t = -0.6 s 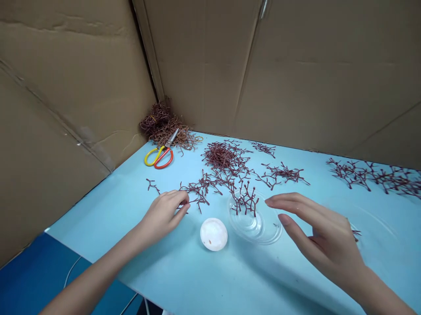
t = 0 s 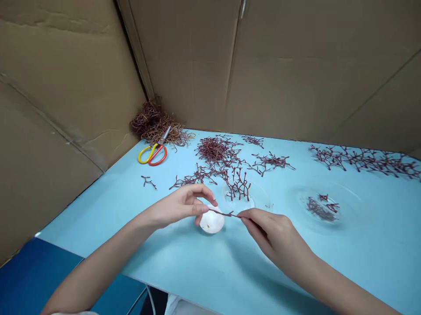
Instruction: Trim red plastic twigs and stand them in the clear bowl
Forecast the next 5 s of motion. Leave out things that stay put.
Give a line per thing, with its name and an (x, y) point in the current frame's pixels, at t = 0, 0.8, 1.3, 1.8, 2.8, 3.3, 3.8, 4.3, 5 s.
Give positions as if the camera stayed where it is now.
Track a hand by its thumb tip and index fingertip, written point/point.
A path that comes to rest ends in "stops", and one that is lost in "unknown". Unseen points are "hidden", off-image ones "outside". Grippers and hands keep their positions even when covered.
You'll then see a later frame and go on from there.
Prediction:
red plastic twig: (224, 214) (221, 218) (221, 221) (222, 225) (221, 218) (217, 218) (218, 221) (215, 213) (214, 219)
left hand: (217, 207)/(216, 204) (210, 206)/(213, 215) (209, 207)/(208, 217) (213, 213)/(208, 222) (203, 205)/(207, 213) (193, 203)/(193, 217) (197, 212)/(196, 221) (190, 204)/(190, 216) (194, 214)/(197, 217)
right hand: (245, 216)/(237, 223) (237, 227)/(231, 234) (237, 227)/(231, 235) (238, 228)/(233, 237) (241, 228)/(233, 229) (234, 221)/(229, 229) (234, 224)/(232, 235) (233, 224)/(226, 226) (234, 225)/(223, 225)

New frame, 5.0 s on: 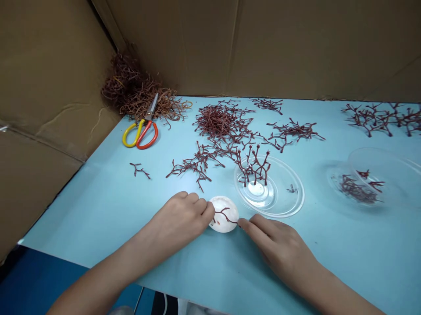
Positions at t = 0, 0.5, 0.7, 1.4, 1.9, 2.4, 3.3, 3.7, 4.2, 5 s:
red plastic twig: (225, 216) (226, 217) (228, 219) (226, 219) (226, 219) (227, 220) (221, 210) (222, 212) (223, 217) (230, 226)
left hand: (199, 210)/(203, 213) (201, 216)/(207, 219) (205, 218)/(208, 220) (205, 216)/(207, 221) (206, 218)/(207, 222) (200, 206)/(203, 217) (193, 196)/(197, 202) (192, 199)/(199, 205) (198, 207)/(205, 208) (208, 218)/(209, 221)
right hand: (255, 228)/(238, 223) (257, 228)/(239, 222) (259, 230)/(241, 223) (256, 229)/(239, 226) (255, 228)/(238, 223) (252, 222)/(244, 226) (256, 228)/(240, 224) (254, 228)/(238, 223) (251, 229)/(238, 225) (255, 228)/(245, 231)

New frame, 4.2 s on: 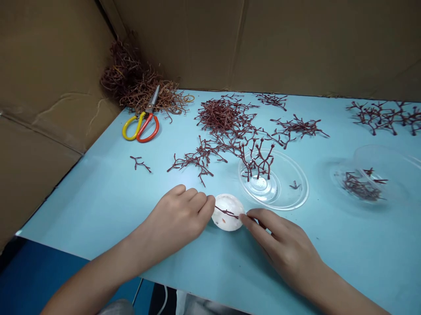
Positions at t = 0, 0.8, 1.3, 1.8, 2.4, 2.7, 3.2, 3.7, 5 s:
red plastic twig: (226, 212) (233, 221) (240, 224) (240, 216) (296, 176) (266, 168) (255, 166) hidden hidden
red plastic twig: hidden hidden hidden hidden hidden hidden hidden (202, 169) (188, 159)
left hand: (201, 201)/(208, 203) (212, 212)/(212, 216) (215, 219)/(217, 221) (213, 212)/(216, 216) (212, 193)/(216, 186) (210, 192)/(213, 189) (198, 176)/(203, 171) (201, 174)/(208, 173) (183, 155)/(180, 157)
right hand: (256, 224)/(241, 220) (259, 223)/(248, 226) (262, 222)/(255, 231) (269, 217)/(258, 220) (316, 152)/(304, 168) (279, 157)/(273, 170) (256, 153)/(246, 161) (283, 163)/(267, 171) (197, 164)/(199, 173)

